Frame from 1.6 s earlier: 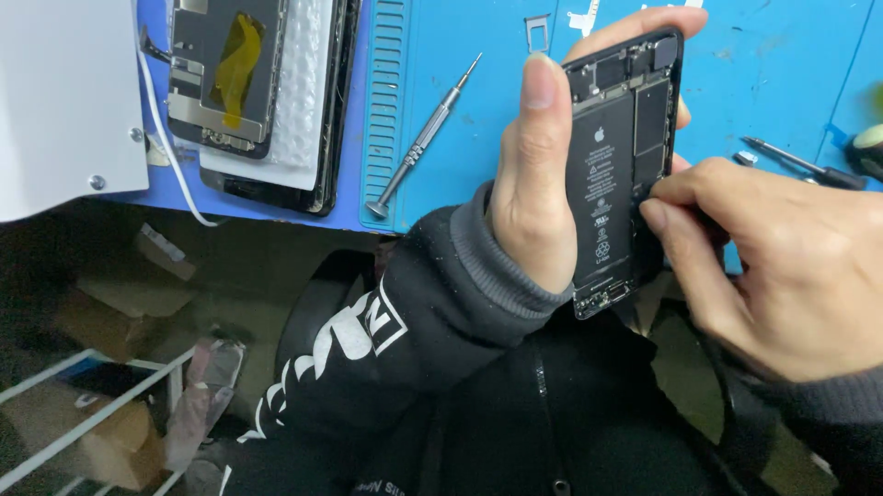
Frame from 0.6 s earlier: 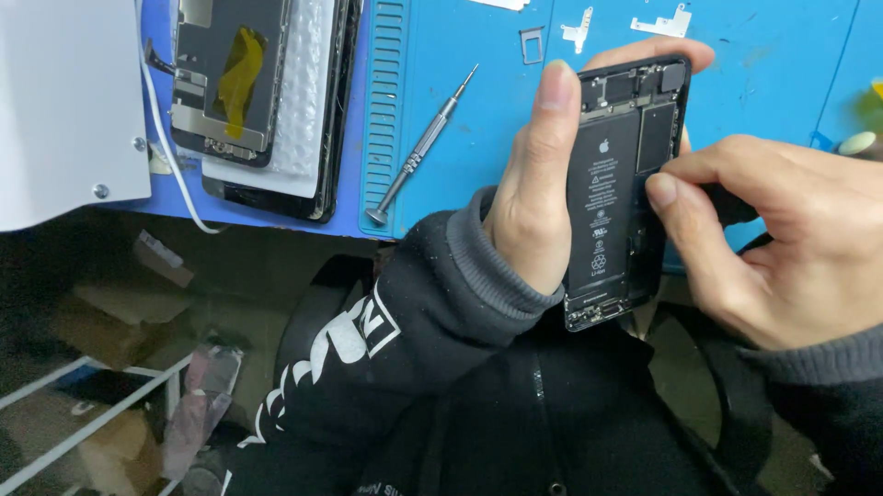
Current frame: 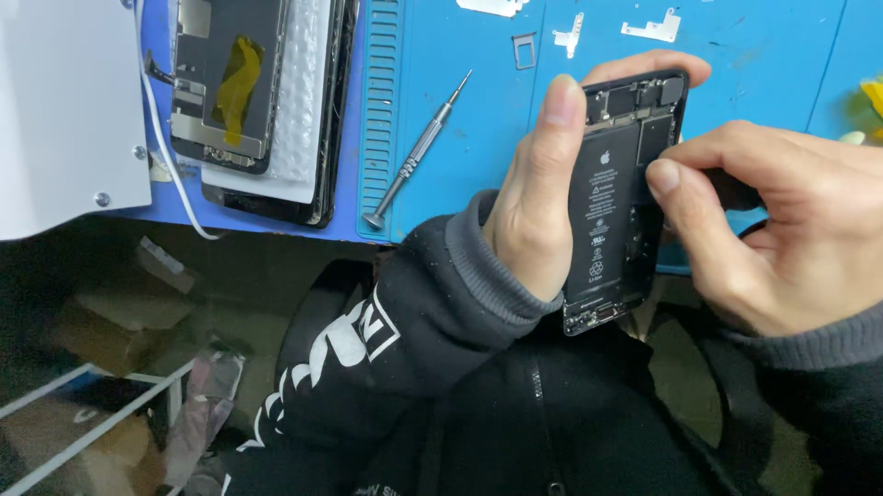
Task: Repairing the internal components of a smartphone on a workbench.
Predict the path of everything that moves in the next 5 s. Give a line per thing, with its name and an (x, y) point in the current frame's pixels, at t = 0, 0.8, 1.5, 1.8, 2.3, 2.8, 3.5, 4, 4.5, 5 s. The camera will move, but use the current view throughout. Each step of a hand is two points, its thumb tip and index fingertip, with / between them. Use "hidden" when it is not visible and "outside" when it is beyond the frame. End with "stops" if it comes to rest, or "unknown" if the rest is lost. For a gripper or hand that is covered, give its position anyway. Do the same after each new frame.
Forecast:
opened black smartphone with exposed battery: (621, 203) (624, 204) (630, 218) (625, 212) (622, 214) (605, 225) (591, 327) (537, 296) (554, 258) (577, 273)
thin translucent dark plastic pry strip: (717, 186) (729, 182) (716, 197) (715, 193) (723, 187) (689, 164) (607, 261) (567, 230) (613, 187) (635, 208)
clear plastic spray bottle: hidden hidden hidden hidden hidden hidden outside outside (725, 330) (676, 303)
left hand: (555, 90)/(666, 113) (567, 84)/(679, 103) (577, 113)/(687, 115) (554, 111)/(676, 106) (559, 109)/(685, 108) (529, 95)/(654, 91) (516, 224)/(585, 221) (450, 196)/(546, 183) (462, 125)/(593, 108) (498, 138)/(624, 122)
right hand: (661, 162)/(666, 163) (671, 151)/(671, 157) (660, 181)/(680, 170) (665, 168)/(681, 170) (671, 166)/(682, 169) (779, 158)/(815, 142) outside outside (701, 311)/(689, 228) (659, 289)/(658, 227)

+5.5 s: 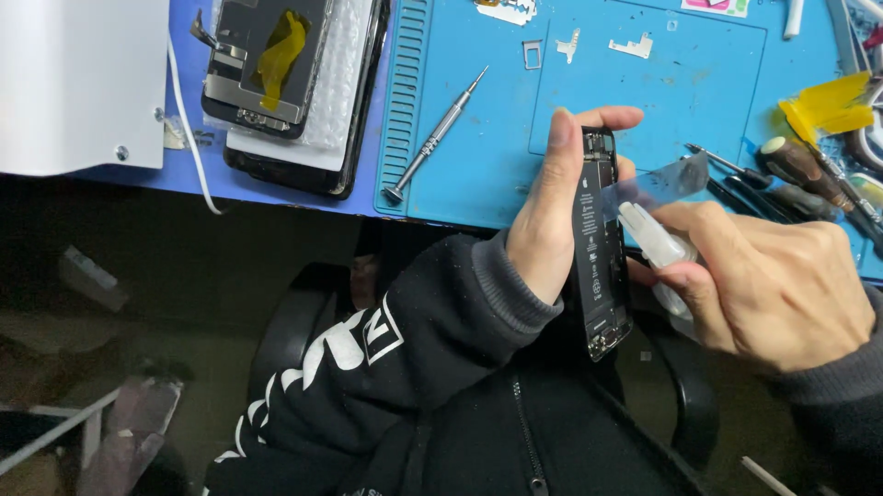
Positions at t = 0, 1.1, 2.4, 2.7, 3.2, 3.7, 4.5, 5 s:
opened black smartphone with exposed battery: (602, 245) (616, 242) (645, 200) (658, 205) (649, 205) (659, 211) (685, 212) (695, 203)
thin translucent dark plastic pry strip: (657, 186) (682, 183) (734, 146) (752, 156) (724, 158) (737, 169) (781, 164) (769, 170)
left hand: (553, 119)/(639, 119) (563, 114)/(664, 95) (595, 71)/(699, 74) (615, 71)/(717, 80) (614, 68)/(721, 80) (618, 70)/(728, 90) (649, 82)/(733, 70) (655, 81)/(749, 77)

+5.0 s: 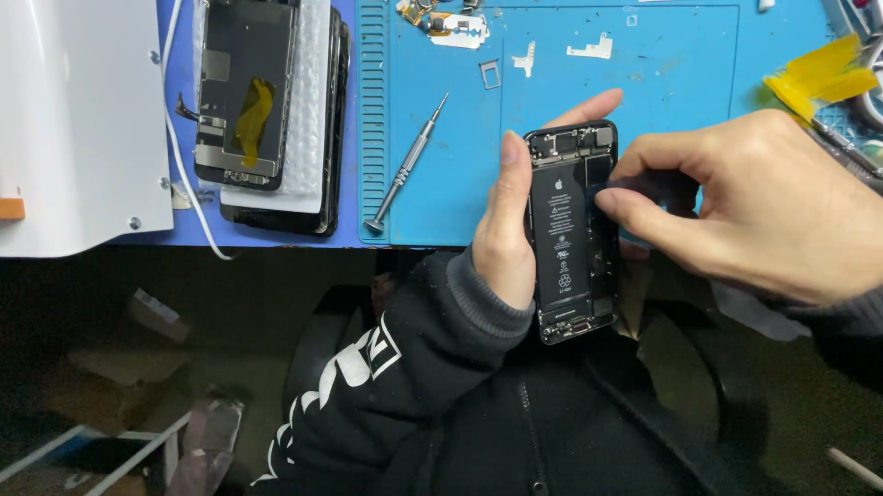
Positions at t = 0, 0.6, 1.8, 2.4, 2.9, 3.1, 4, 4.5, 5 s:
opened black smartphone with exposed battery: (574, 231) (578, 230) (577, 230) (579, 237) (580, 233) (586, 236) (584, 232) (573, 229) (594, 240)
thin translucent dark plastic pry strip: (654, 187) (656, 184) (647, 192) (643, 204) (653, 189) (658, 199) (653, 194) (638, 188) (658, 205)
left hand: (504, 133)/(611, 107) (501, 131)/(597, 124) (512, 134)/(606, 130) (523, 143)/(604, 138) (516, 136)/(606, 124) (538, 138)/(617, 135) (534, 137)/(610, 135) (508, 121)/(598, 123) (547, 149)/(618, 150)
right hand: (604, 208)/(613, 193) (612, 189)/(608, 194) (604, 185)/(606, 190) (602, 189)/(611, 196) (614, 206)/(628, 205) (610, 217)/(634, 201) (608, 193)/(613, 194) (611, 190)/(614, 207) (604, 222)/(624, 221)

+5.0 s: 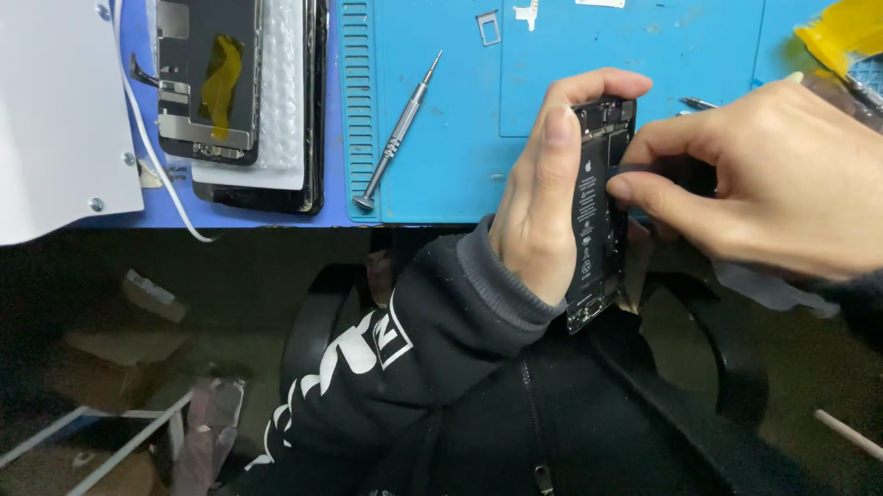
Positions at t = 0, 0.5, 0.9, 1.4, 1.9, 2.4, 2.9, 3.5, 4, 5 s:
thin translucent dark plastic pry strip: (669, 174) (670, 171) (670, 172) (679, 170) (669, 179) (675, 172) (672, 172) (678, 167) (683, 168) (689, 171)
left hand: (548, 112)/(629, 112) (538, 115)/(613, 103) (525, 120)/(604, 102) (530, 116)/(614, 96) (554, 109)/(635, 89) (532, 119)/(614, 96) (544, 126)/(619, 97) (522, 136)/(604, 106) (528, 129)/(611, 96) (582, 110)/(651, 94)
right hand: (609, 194)/(631, 192) (620, 168)/(618, 173) (620, 167)/(611, 174) (627, 173)/(626, 182) (620, 173)/(626, 173) (623, 166)/(624, 166) (623, 157)/(622, 159) (629, 163)/(622, 176) (633, 163)/(628, 175) (641, 173)/(644, 168)

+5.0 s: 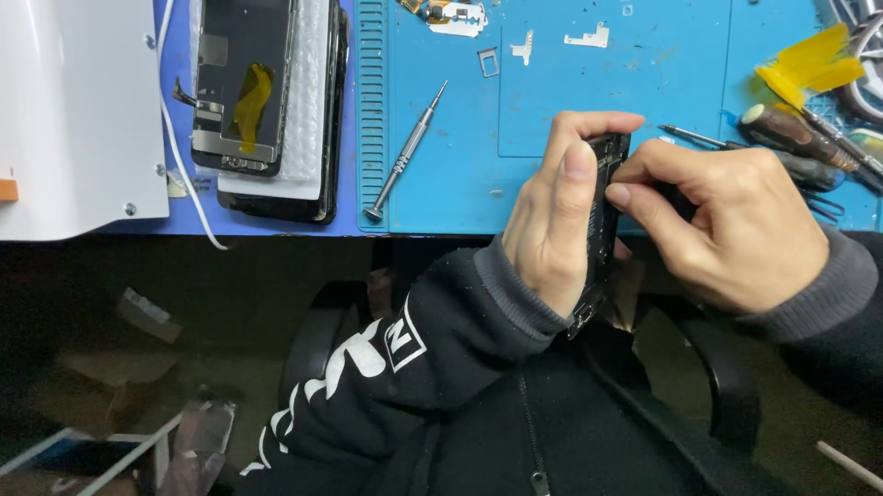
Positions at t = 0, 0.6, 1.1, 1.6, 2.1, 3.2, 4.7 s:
left hand: (569, 140)/(630, 128) (576, 136)/(636, 122) (578, 135)/(637, 124) (560, 153)/(622, 136) (551, 154)/(615, 135) (572, 152)/(626, 135) (571, 139)/(635, 128)

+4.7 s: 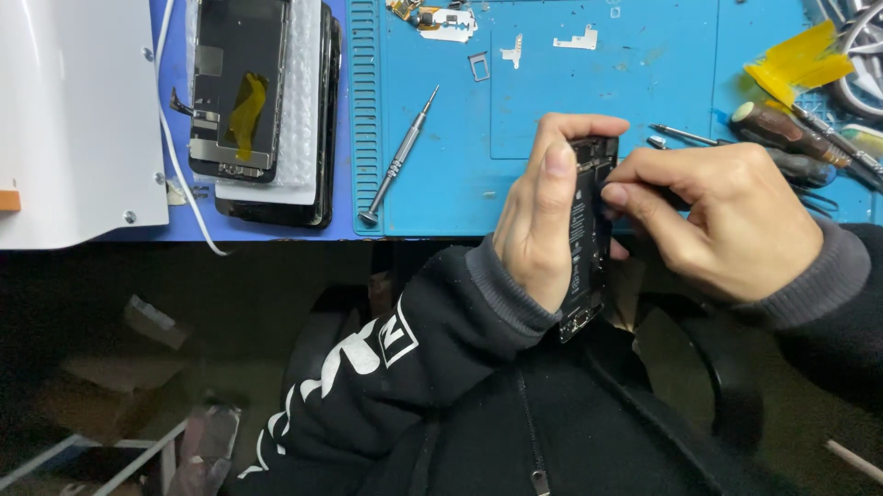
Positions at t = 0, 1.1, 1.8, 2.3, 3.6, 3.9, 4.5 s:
thin translucent dark plastic pry strip: (660, 197) (671, 194) (669, 194) (653, 196) (647, 189) (638, 185) (645, 194)
left hand: (554, 144)/(619, 131) (569, 152)/(624, 132) (597, 151)/(637, 136) (546, 148)/(601, 129) (550, 143)/(604, 129) (543, 138)/(598, 125) (551, 148)/(598, 135)
right hand: (620, 203)/(616, 198) (623, 195)/(622, 187) (619, 185)/(620, 169) (609, 184)/(613, 183) (602, 175)/(610, 173) (594, 169)/(601, 168) (600, 185)/(615, 174)

